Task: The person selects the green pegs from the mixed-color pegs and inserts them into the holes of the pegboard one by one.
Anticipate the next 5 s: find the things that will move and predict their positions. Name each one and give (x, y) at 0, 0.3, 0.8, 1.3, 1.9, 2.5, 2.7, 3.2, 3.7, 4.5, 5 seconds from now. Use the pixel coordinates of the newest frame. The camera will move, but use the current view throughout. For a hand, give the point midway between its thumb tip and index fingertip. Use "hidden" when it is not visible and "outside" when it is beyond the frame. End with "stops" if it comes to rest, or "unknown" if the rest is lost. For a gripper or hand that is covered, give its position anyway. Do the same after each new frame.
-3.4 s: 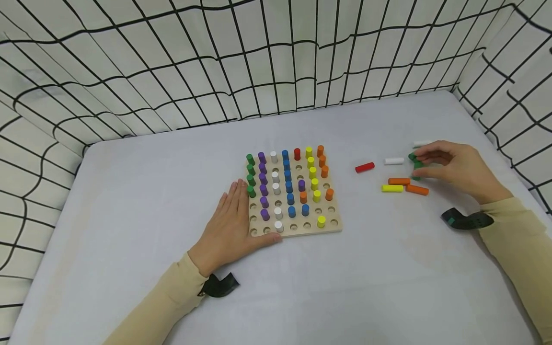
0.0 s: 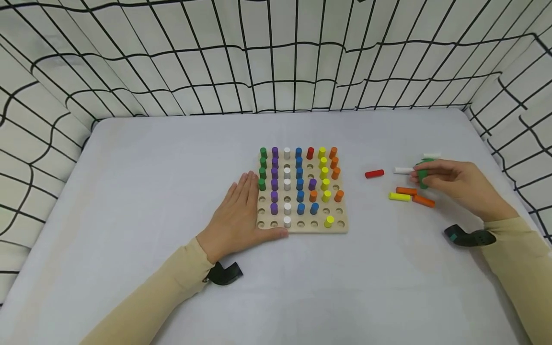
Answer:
green peg: (423, 179) (415, 178) (398, 172) (376, 166) (345, 158) (314, 149) (305, 147) (280, 148) (265, 153) (255, 163) (252, 168)
right hand: (405, 175) (398, 175) (380, 169) (358, 163) (329, 157) (299, 150) (290, 147) (266, 147) (250, 153) (241, 163) (238, 168)

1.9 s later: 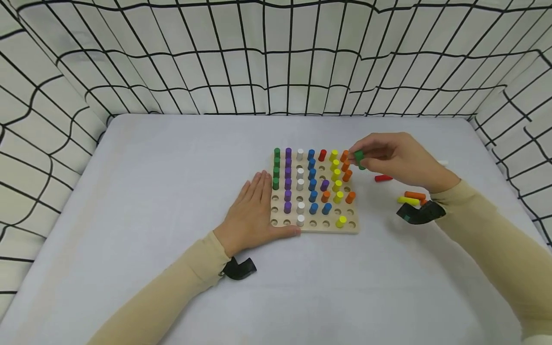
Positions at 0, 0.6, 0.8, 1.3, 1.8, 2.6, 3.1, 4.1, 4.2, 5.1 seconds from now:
green peg: (360, 160) (331, 150) (323, 147) (299, 148) (284, 152) (274, 162) (270, 167) (273, 179) (273, 181) (275, 191)
right hand: (343, 159) (316, 151) (307, 147) (285, 147) (269, 151) (259, 161) (256, 166) (258, 179) (259, 181) (262, 194)

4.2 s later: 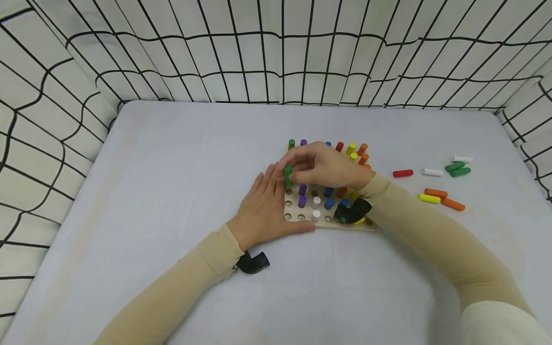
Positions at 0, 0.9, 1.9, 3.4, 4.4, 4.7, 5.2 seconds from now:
green peg: (288, 174) (290, 185) (290, 185) (289, 187) stops
right hand: (274, 174) (277, 188) (277, 187) (276, 189) (288, 186) (300, 185) (339, 175)

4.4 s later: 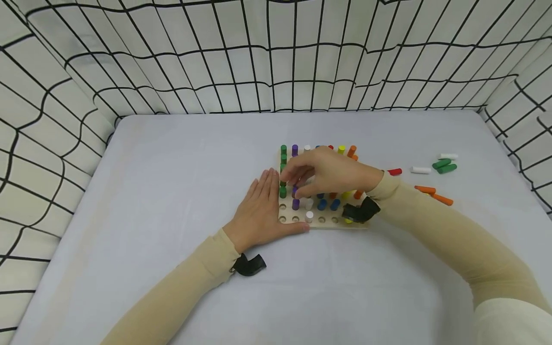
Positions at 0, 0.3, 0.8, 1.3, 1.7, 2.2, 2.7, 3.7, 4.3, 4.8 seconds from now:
right hand: (280, 189) (292, 187) (329, 176) (367, 169) (391, 165) (411, 160) (428, 157) (443, 160) (439, 168) (438, 169)

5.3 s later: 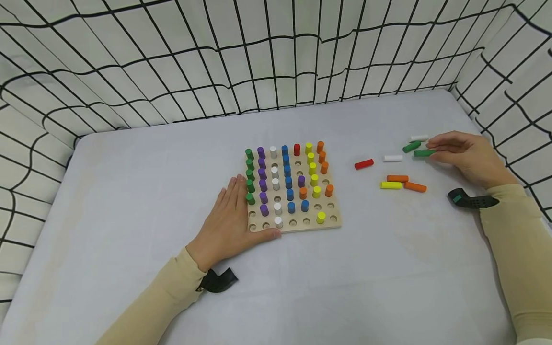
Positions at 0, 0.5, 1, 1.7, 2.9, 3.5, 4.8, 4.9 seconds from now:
green peg: (423, 153) (425, 154) (424, 154) (422, 153) (428, 153) (426, 144) (305, 175) (292, 178)
right hand: (417, 153) (418, 150) (418, 148) (414, 155) (416, 147) (417, 138) (307, 167) (298, 170)

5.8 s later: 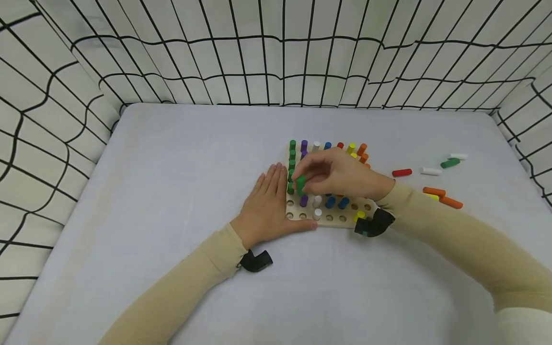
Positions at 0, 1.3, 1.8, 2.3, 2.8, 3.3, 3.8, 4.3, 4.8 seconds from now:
green peg: (300, 185) (291, 197) stops
right hand: (289, 185) (280, 195) (279, 197) (278, 199) (279, 201) (283, 198) (303, 190) (350, 172) (396, 155)

